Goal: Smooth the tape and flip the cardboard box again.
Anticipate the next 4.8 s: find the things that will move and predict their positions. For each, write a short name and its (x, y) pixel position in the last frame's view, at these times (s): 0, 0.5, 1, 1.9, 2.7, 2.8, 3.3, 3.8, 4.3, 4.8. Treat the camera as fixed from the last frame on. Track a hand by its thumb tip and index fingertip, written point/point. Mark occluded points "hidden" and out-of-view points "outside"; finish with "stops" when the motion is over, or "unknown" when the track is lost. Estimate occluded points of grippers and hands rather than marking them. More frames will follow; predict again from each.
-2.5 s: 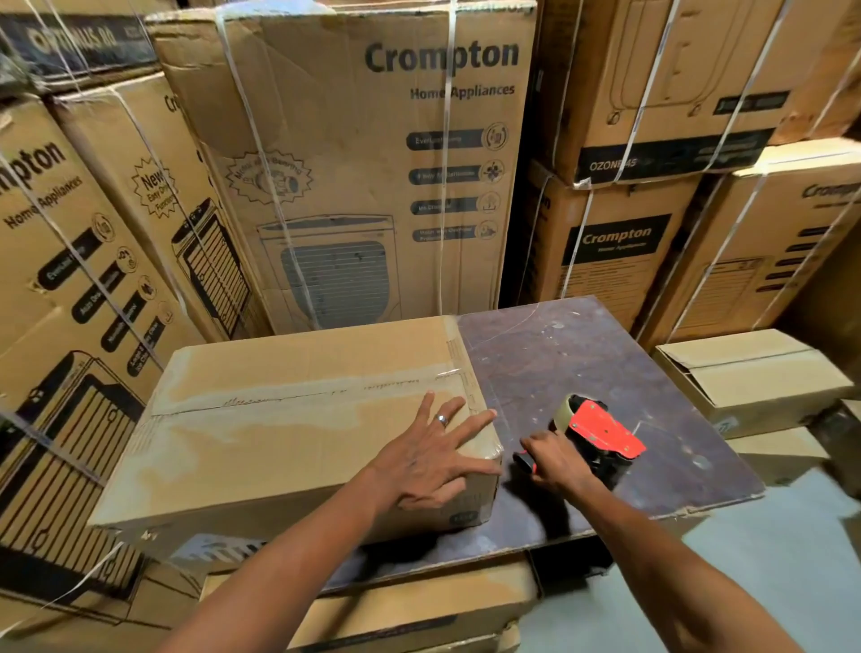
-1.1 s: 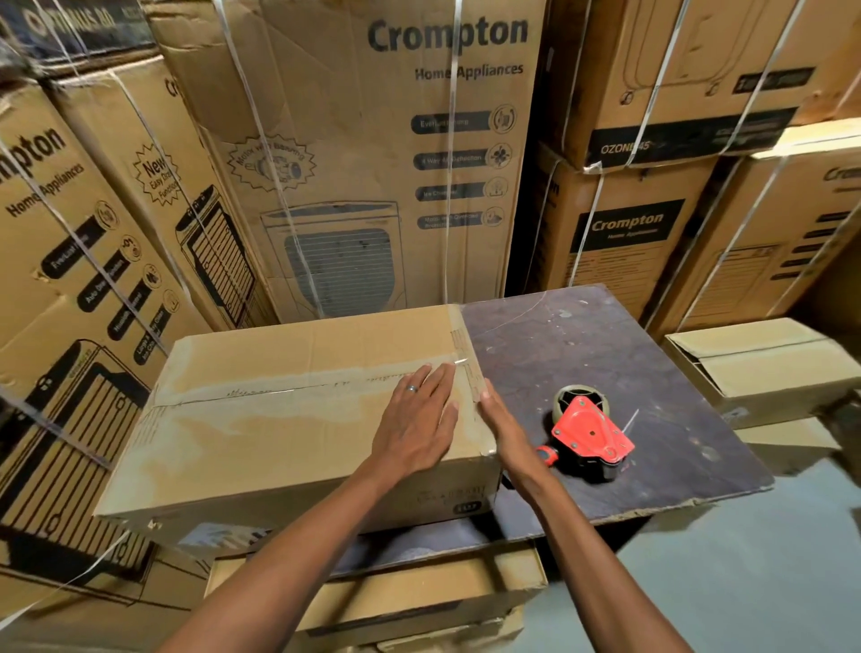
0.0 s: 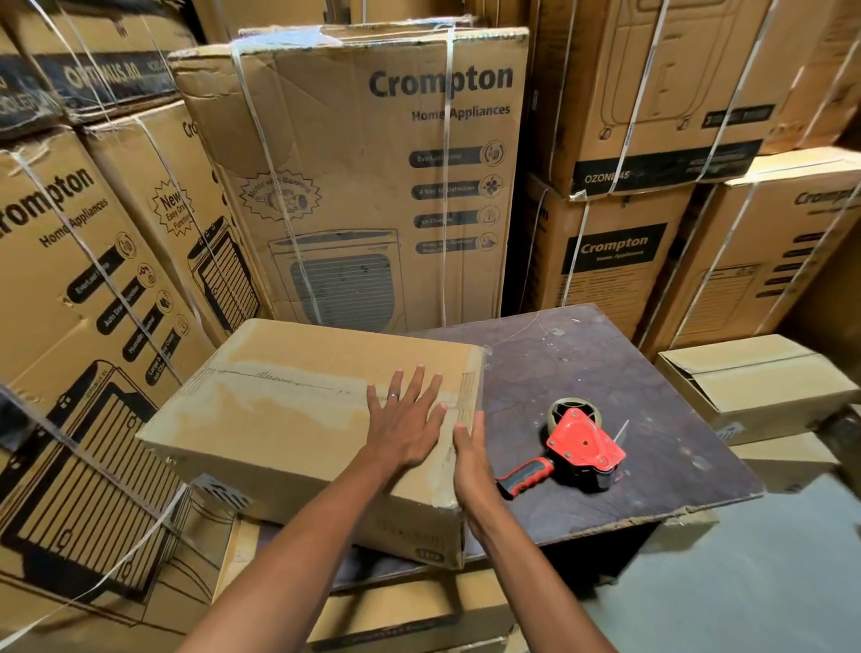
plain taped cardboard box: (323, 428) (320, 428) (322, 424) (324, 431) (359, 411) (371, 405) (404, 394) (405, 393) (403, 396) (396, 394)
left hand: (442, 401)/(437, 371) (444, 402)/(438, 373) (444, 402)/(438, 371) (447, 403)/(439, 372) (438, 474)/(446, 431) (421, 471)/(433, 429) (390, 446)/(383, 422) (391, 450)/(377, 433) (401, 454)/(383, 432) (397, 455)/(401, 434)
right hand: (454, 419)/(473, 403) (454, 356)/(483, 342) (468, 356)/(481, 346) (460, 346)/(468, 329) (493, 358)/(494, 384) (499, 366)/(504, 392) (456, 412)/(467, 397) (428, 438)/(418, 421) (494, 433)/(471, 425) (456, 412)/(465, 419)

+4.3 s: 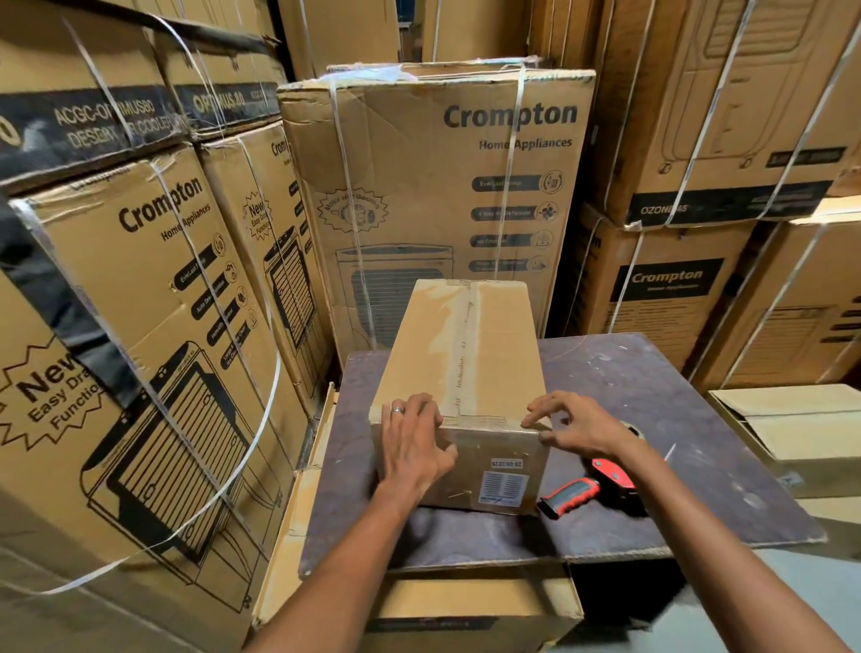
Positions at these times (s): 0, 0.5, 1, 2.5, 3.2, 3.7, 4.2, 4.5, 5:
plain taped cardboard box: (460, 394) (454, 394) (447, 388) (443, 403) (430, 410) (425, 408) (402, 414) stops
left hand: (455, 448)/(439, 426) (451, 449)/(456, 430) (496, 444)/(467, 409) (403, 367)/(404, 347) (402, 370)/(403, 351) (450, 364)/(442, 345) (522, 358)/(527, 344) (526, 359)/(532, 346) (531, 365)/(531, 347)
right hand: (544, 438)/(523, 428) (510, 415)/(516, 423) (518, 407)/(507, 371) (419, 372)/(414, 352) (505, 338)/(521, 329) (518, 333)/(537, 336) (540, 351)/(540, 348) (549, 387)/(546, 385) (556, 476)/(588, 503)

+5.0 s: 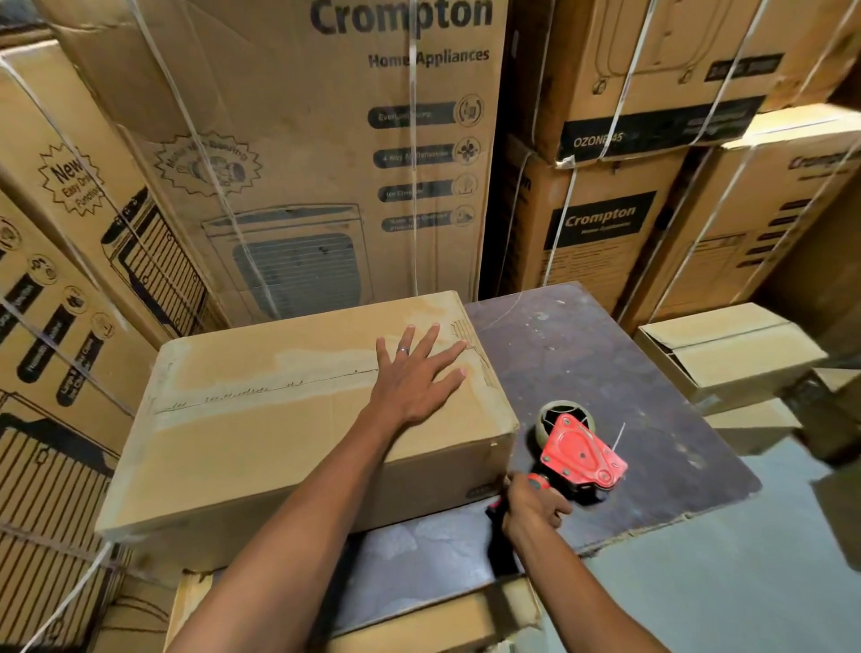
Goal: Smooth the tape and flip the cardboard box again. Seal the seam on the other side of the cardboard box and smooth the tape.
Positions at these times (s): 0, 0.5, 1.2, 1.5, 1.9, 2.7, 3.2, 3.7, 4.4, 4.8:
plain taped cardboard box: (316, 428) (311, 429) (298, 426) (298, 426) (298, 426) (298, 426) (298, 426) (300, 427) (304, 432) (301, 440)
red tape dispenser gun: (576, 454) (558, 415) (533, 247) (516, 219) (501, 199) (500, 196) (487, 232) (483, 244) (482, 243) (475, 252)
left hand: (462, 366)/(461, 338) (463, 365)/(461, 338) (479, 280)/(464, 237) (452, 269)/(444, 241) (432, 260)/(422, 247) (431, 275)/(418, 244) (429, 283)/(421, 232) (436, 293)/(444, 256) (432, 296)/(420, 302) (432, 291)/(428, 304)
right hand: (502, 477)/(539, 497) (523, 461)/(528, 474) (533, 282)/(519, 280) (528, 254)/(509, 256) (519, 232)/(496, 237) (499, 233)/(492, 238) (486, 286)/(482, 281) (485, 299)/(481, 296) (481, 292)/(477, 300) (479, 282)/(473, 317)

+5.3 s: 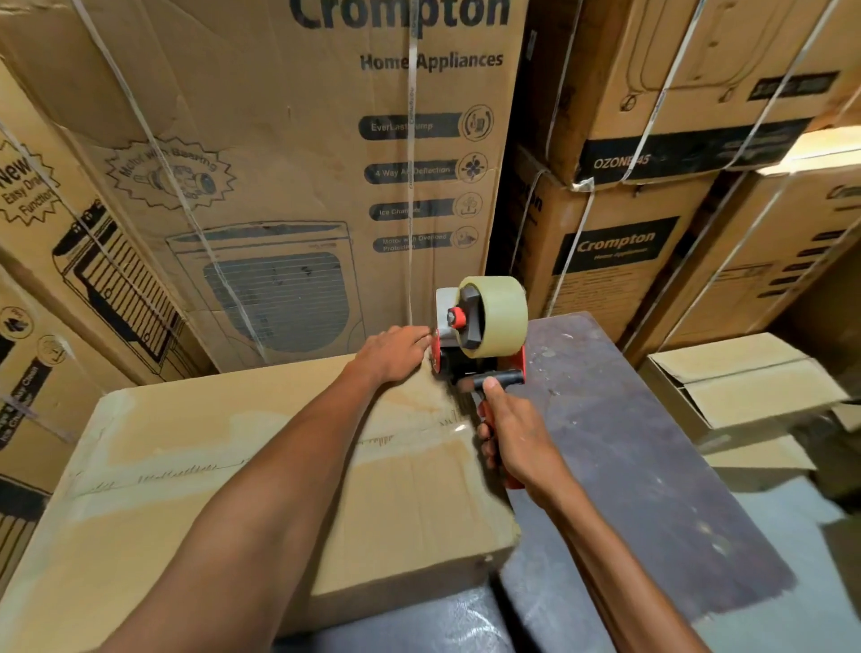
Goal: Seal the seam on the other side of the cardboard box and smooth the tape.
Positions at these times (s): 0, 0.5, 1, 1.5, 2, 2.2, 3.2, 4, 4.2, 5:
plain taped cardboard box: (262, 505) (264, 501) (264, 504) (267, 506) (267, 516) (263, 522) (273, 441) stops
red tape dispenser gun: (482, 343) (511, 405) (519, 422) (529, 469) (575, 572) (573, 568) (520, 421) (534, 465) (525, 442) (509, 430)
left hand: (428, 334)/(432, 341) (428, 341)/(434, 324) (444, 419)/(459, 389) (440, 414)/(456, 386) (452, 431)/(468, 396) (482, 552)/(482, 452) (454, 459)/(454, 394) (448, 462)/(448, 381) stops
right hand: (490, 378)/(483, 428) (516, 439)/(515, 493) (518, 439)/(510, 497) (529, 482)/(531, 542) (574, 578)/(559, 625) (572, 572)/(559, 625) (520, 436)/(515, 484) (534, 456)/(540, 486) (556, 420)/(541, 442) (510, 375)/(514, 415)

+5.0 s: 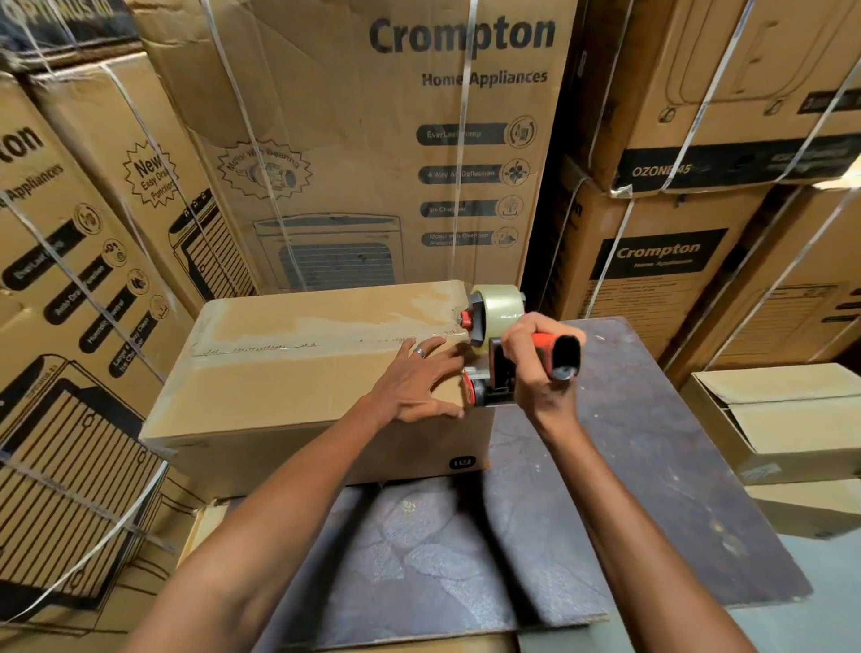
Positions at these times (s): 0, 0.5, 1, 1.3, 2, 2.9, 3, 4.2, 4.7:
plain taped cardboard box: (323, 384) (326, 377) (329, 379) (330, 383) (336, 378) (333, 374) (334, 374) (316, 399) (317, 401)
red tape dispenser gun: (498, 350) (504, 380) (592, 352) (587, 375) (587, 410) (578, 418) stops
left hand: (467, 413)/(469, 354) (466, 412)/(471, 364) (462, 412)/(489, 380) (450, 423)/(493, 395) (471, 371)/(467, 338) (457, 348)/(467, 321) (457, 348)/(466, 322) (457, 353)/(466, 332) (447, 354)/(461, 333)
right hand: (512, 325)/(513, 358) (523, 351)/(526, 382) (632, 306)/(633, 325) (581, 336)/(587, 357) (526, 460)/(528, 462) (465, 337)/(476, 314) (463, 343)/(480, 320) (473, 373)/(469, 365) (460, 340)/(475, 324)

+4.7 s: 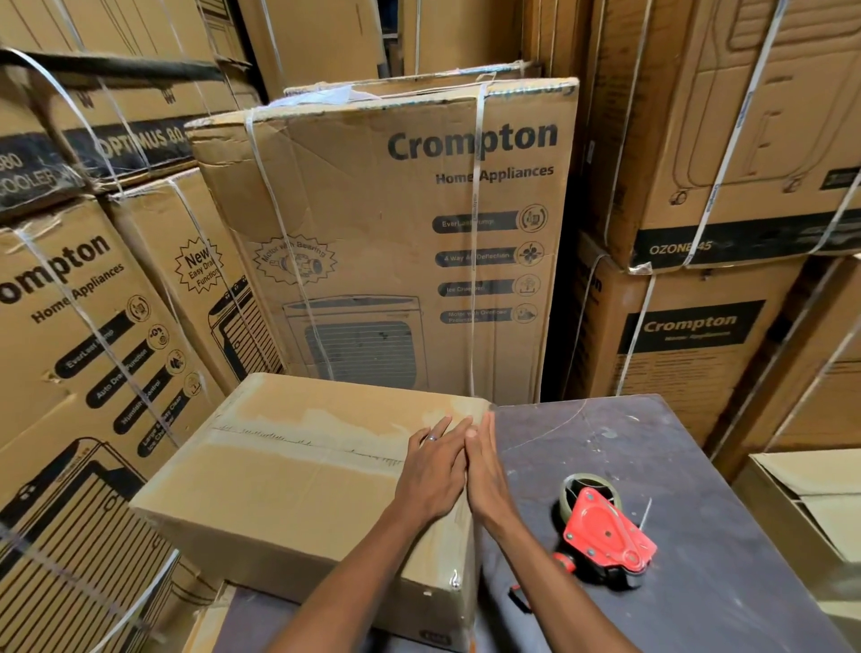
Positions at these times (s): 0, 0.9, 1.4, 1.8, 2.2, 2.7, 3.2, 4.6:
plain taped cardboard box: (323, 498) (336, 499) (343, 496) (343, 498) (387, 464) (413, 457) (407, 448) (395, 492)
left hand: (459, 448)/(475, 423) (474, 448)/(477, 423) (479, 493)/(460, 439) (472, 527)/(470, 505) (402, 516)/(408, 497) (376, 485)/(370, 460) (415, 513)/(418, 487) (324, 515)/(301, 488)
right hand: (472, 433)/(490, 413) (491, 407)/(493, 412) (465, 400)/(465, 388) (472, 400)/(464, 397) (514, 422)/(500, 426) (558, 513)/(554, 508) (445, 469)/(446, 448) (477, 511)/(481, 491)

